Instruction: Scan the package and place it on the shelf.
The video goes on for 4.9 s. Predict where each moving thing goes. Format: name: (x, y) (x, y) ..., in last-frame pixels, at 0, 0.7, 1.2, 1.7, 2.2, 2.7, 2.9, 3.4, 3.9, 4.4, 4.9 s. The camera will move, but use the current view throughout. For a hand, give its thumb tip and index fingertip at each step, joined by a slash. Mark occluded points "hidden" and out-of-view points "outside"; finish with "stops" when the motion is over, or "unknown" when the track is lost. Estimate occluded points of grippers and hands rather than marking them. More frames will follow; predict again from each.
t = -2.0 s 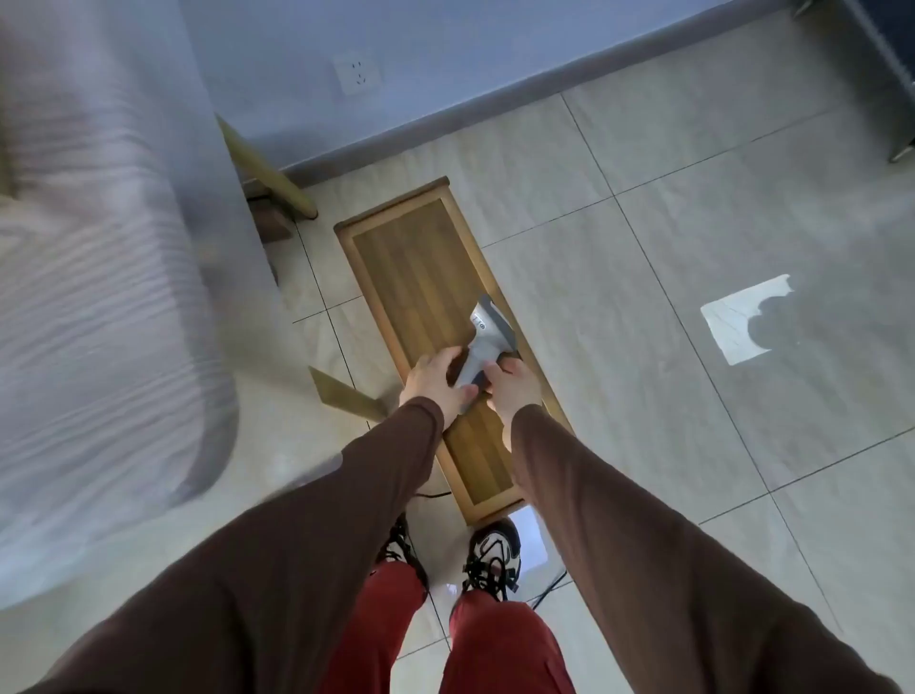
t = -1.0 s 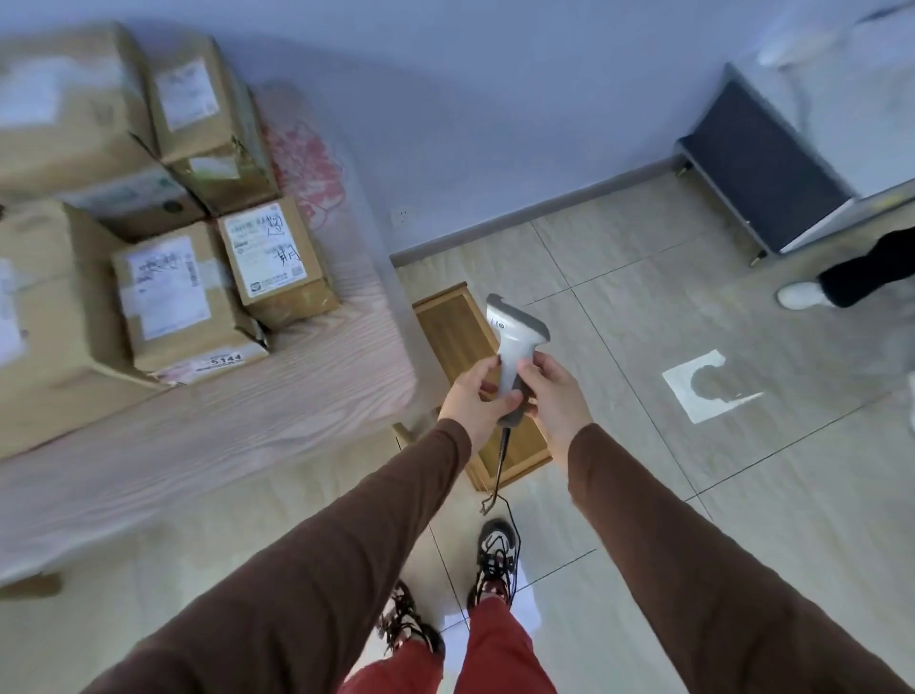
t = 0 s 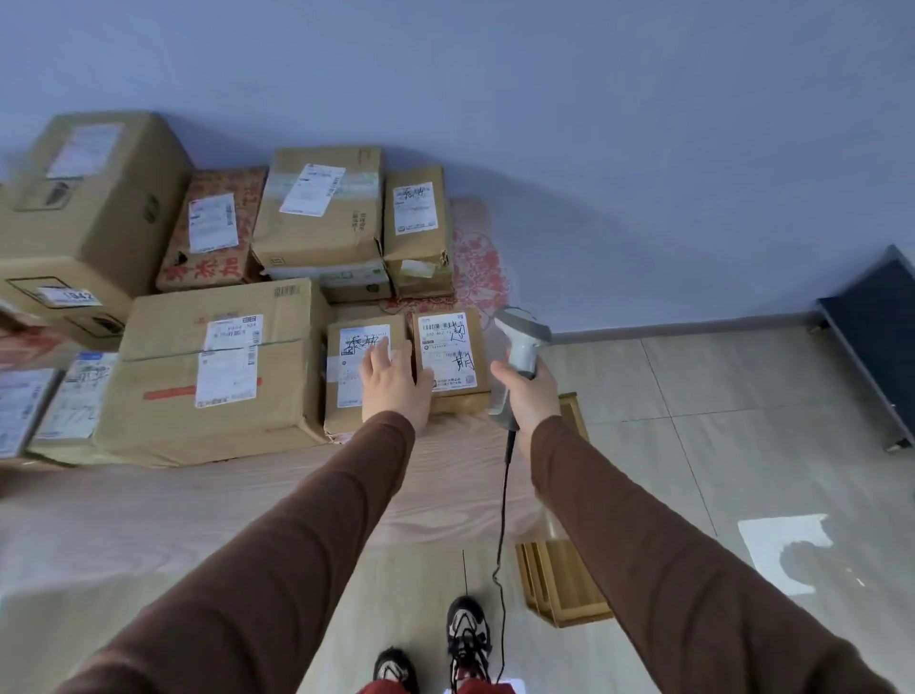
grey corded barcode scanner: (520, 358) (517, 354) (505, 218) outside outside outside outside outside hidden hidden hidden
small cardboard box with handwritten label: (450, 358) (457, 346) (390, 192) (106, 237) (71, 279) (93, 283) (34, 294) outside hidden hidden hidden
left hand: (423, 368)/(406, 347) (431, 360)/(415, 329) (353, 242)/(328, 203) (70, 348)/(101, 283) (45, 406)/(66, 324) (71, 415)/(87, 328) (7, 435)/(30, 349) outside unknown
right hand: (491, 365)/(502, 359) (486, 365)/(494, 355) (447, 243)/(468, 211) outside outside outside outside outside unknown

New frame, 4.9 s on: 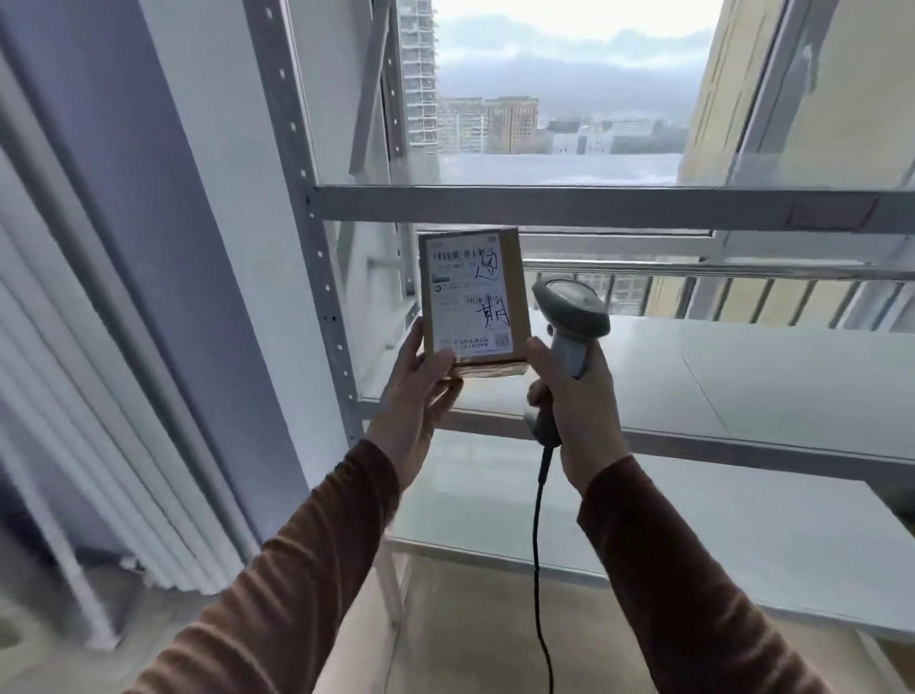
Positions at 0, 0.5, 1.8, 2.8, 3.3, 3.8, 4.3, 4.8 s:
grey corded barcode scanner: (569, 343) (451, 169) (429, 119) (881, 350) hidden hidden hidden hidden
small cardboard box with handwritten label: (475, 298) (365, 119) (403, 145) hidden hidden hidden hidden hidden
left hand: (453, 351)/(436, 318) (324, 152)/(342, 144) (379, 94)/(379, 130) (740, 292)/(752, 281) outside unknown
right hand: (529, 338)/(541, 333) (414, 165)/(431, 162) (399, 91)/(415, 111) (813, 318)/(857, 333) unknown

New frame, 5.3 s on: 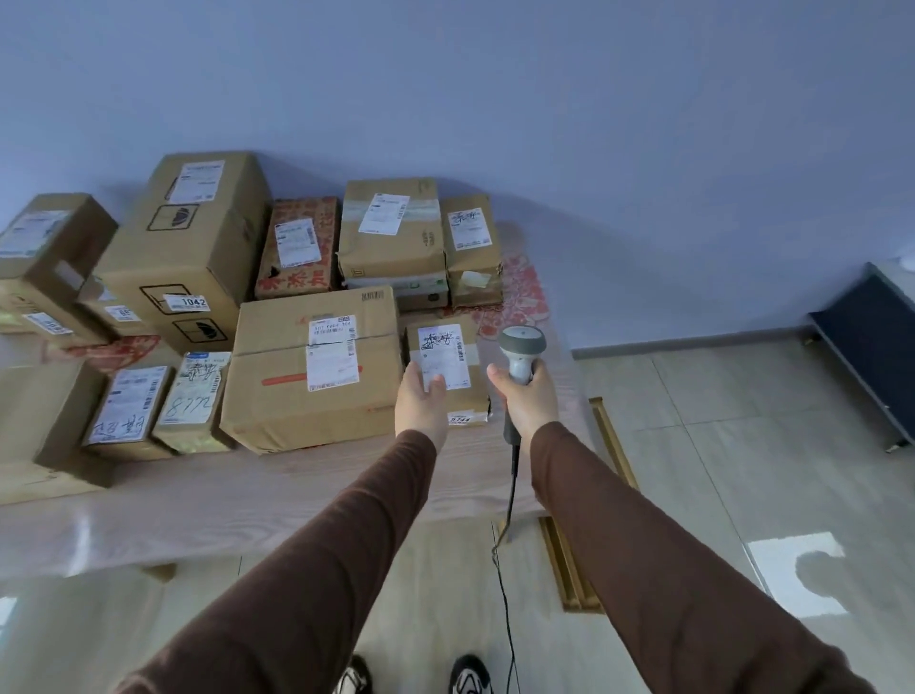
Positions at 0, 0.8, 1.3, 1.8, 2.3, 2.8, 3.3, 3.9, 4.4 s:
grey corded barcode scanner: (520, 365) (511, 371) (556, 313) (567, 243) (516, 243) (524, 243) (531, 253) (118, 390) hidden
small taped cardboard box with 5144 sticker: (449, 366) (456, 362) (470, 282) (416, 196) (424, 196) (434, 199) (417, 217) outside hidden
left hand: (435, 374)/(409, 362) (438, 383)/(418, 379) (443, 317)/(418, 309) (370, 249)/(349, 227) (404, 252)/(359, 219) (417, 257)/(371, 220) (396, 270)/(349, 229) outside unknown
right hand: (489, 367)/(506, 363) (486, 379)/(498, 373) (518, 320)/(536, 302) (520, 251)/(531, 247) (464, 246)/(491, 240) (475, 242)/(494, 236) (479, 252)/(500, 252) outside/(62, 348) unknown

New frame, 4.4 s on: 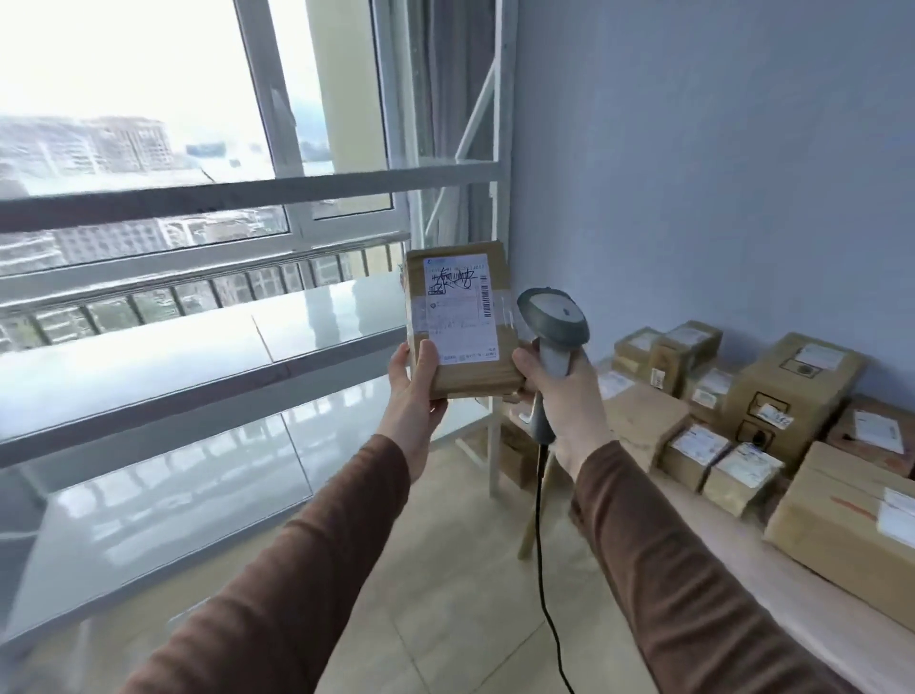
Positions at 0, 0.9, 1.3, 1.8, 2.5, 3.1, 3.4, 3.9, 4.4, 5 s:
grey corded barcode scanner: (553, 348) (161, 187) (5, 140) outside outside outside (104, 197) (378, 301) (660, 416) (905, 477)
small taped cardboard box with 5144 sticker: (460, 319) (78, 182) outside outside outside outside outside hidden hidden hidden
left hand: (431, 340)/(420, 336) (29, 206)/(19, 206) outside outside outside outside (67, 207)/(78, 200) (336, 290)/(354, 293) (581, 375)/(588, 381) (769, 419)/(775, 427)
right hand: (510, 355)/(527, 343) (126, 191)/(138, 185) outside outside outside outside (78, 196)/(103, 197) (360, 293)/(378, 296) (633, 399)/(641, 407) (868, 455)/(886, 464)

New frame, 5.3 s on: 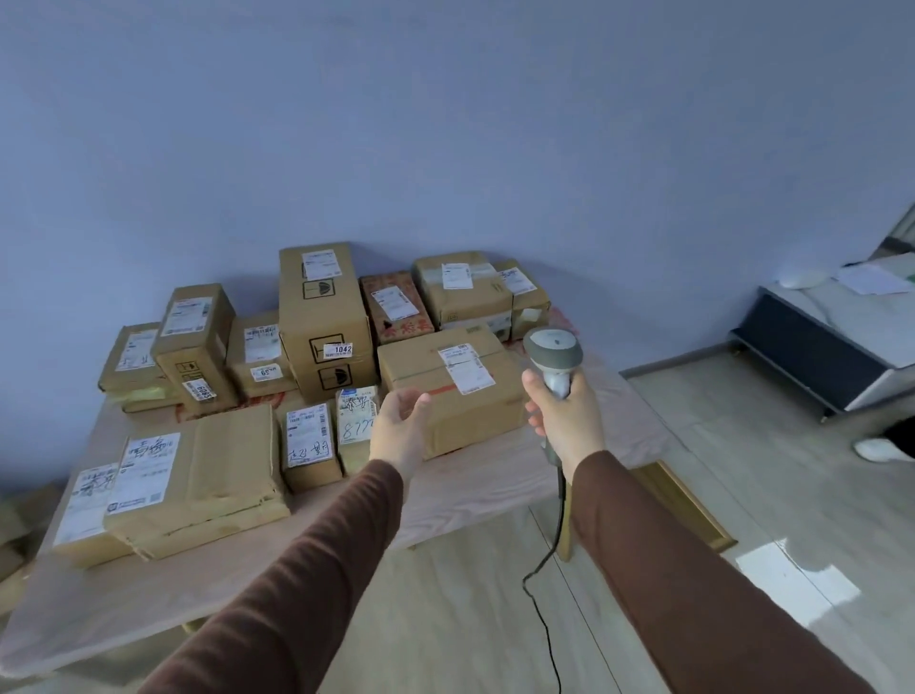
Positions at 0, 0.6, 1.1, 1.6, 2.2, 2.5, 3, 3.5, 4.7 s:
grey corded barcode scanner: (555, 375) (547, 365) (539, 376) (581, 278) (650, 141) (669, 117) (713, 81) (668, 118) (684, 119)
large flat cardboard box with red stripe: (450, 386) (450, 386) (458, 382) (467, 235) (498, 33) (503, 10) (488, 40) (501, 95) (466, 89)
left hand: (424, 395)/(422, 391) (423, 398)/(394, 398) (421, 405)/(409, 415) (396, 282)/(410, 287) (391, 98)/(394, 120) (447, 102)/(392, 85) (443, 124)/(384, 106) (455, 174)/(391, 151) (417, 175)/(367, 157)
right hand: (527, 371)/(538, 371) (527, 368)/(535, 371) (521, 385)/(527, 380) (554, 284)/(561, 273) (616, 138)/(620, 126) (635, 114)/(637, 101) (692, 57)/(668, 97) (641, 100)/(634, 118) (660, 99)/(642, 134)

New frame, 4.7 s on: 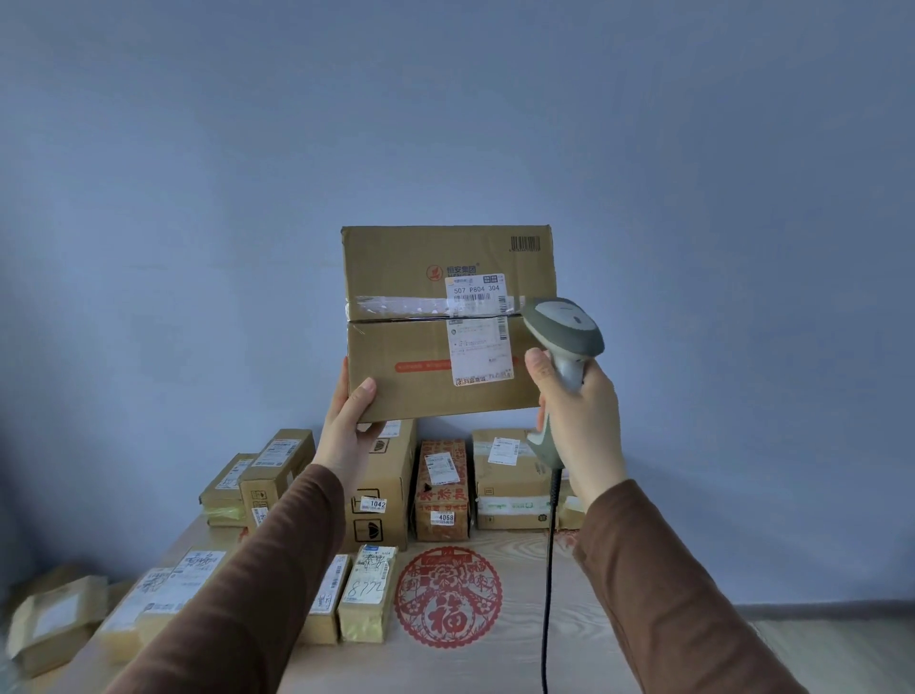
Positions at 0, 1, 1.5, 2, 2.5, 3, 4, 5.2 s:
grey corded barcode scanner: (565, 361) outside hidden hidden hidden hidden hidden (350, 580)
right hand: (533, 348)/(539, 367) outside unknown

